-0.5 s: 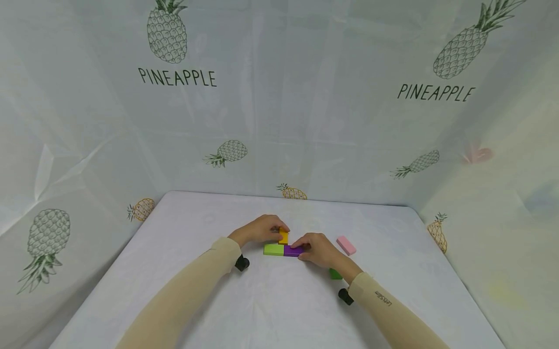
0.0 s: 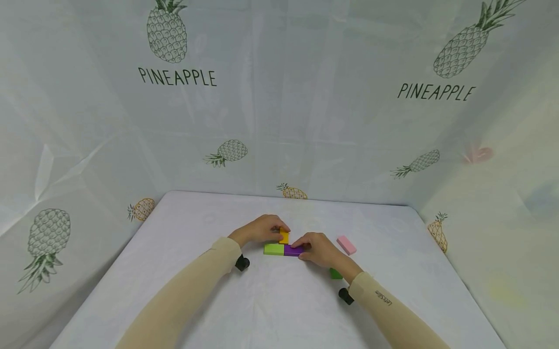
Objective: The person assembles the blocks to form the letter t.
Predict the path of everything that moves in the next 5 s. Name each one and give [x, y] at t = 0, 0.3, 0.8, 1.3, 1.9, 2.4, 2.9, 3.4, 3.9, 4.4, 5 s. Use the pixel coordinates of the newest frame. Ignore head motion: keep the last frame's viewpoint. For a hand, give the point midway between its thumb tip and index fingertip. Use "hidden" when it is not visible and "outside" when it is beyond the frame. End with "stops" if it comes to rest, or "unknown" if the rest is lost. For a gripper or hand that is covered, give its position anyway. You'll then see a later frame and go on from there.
left hand: [287, 238] [287, 238] [287, 239] [287, 239] [287, 238] [284, 231] [270, 228] [253, 229] [236, 239] [226, 251] [218, 264]

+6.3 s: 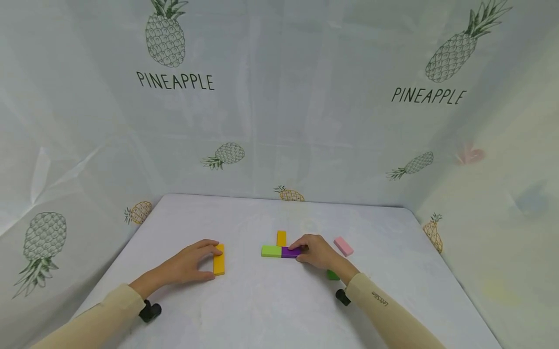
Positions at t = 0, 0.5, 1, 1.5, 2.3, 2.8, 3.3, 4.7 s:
long yellow block: [219, 260] [220, 260] [226, 260] [233, 261] [249, 266] [259, 268] [269, 272] [279, 279]
left hand: [217, 270] [218, 270] [224, 270] [232, 270] [249, 275] [260, 279] [270, 281] [281, 290]

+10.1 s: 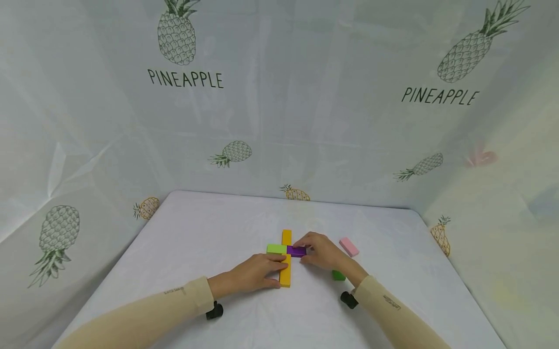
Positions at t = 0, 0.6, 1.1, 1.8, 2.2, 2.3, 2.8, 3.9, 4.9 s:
green square block: [338, 275] [338, 275] [338, 275] [339, 275] [339, 275] [339, 275] [339, 275] [335, 280] [316, 292]
right hand: [298, 257] [319, 264] [335, 274] [344, 282] [345, 282] [345, 282] [345, 281] [339, 286] [319, 299]

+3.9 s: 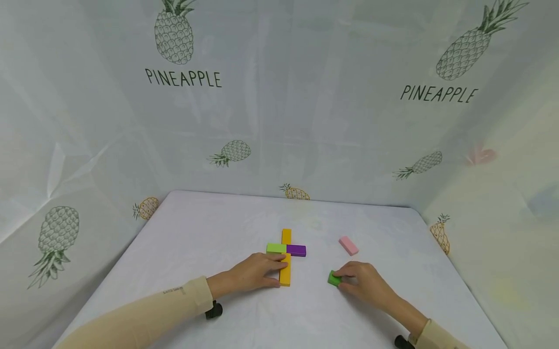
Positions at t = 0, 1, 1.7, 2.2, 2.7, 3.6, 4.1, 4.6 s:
green square block: [335, 278] [316, 291] [304, 293] [299, 293] [294, 293] stops
right hand: [339, 285] [319, 298] [307, 301] [301, 300] [296, 301] [295, 303] stops

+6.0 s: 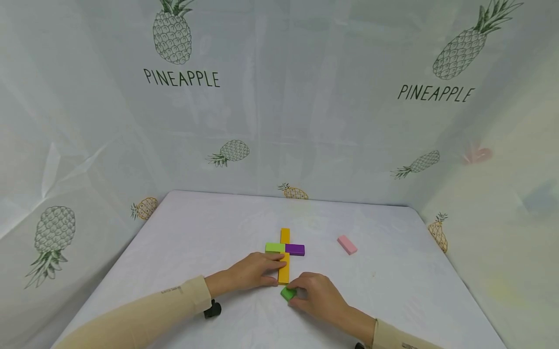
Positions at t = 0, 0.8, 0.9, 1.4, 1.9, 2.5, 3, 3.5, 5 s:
pink block: [348, 244] [348, 244] [348, 244] [348, 244] [347, 243] [346, 243] [345, 244] [341, 251] [320, 284]
right hand: [289, 302] [318, 270] [322, 266] [344, 248] [350, 246] [350, 247] [350, 248] [347, 255] [324, 288]

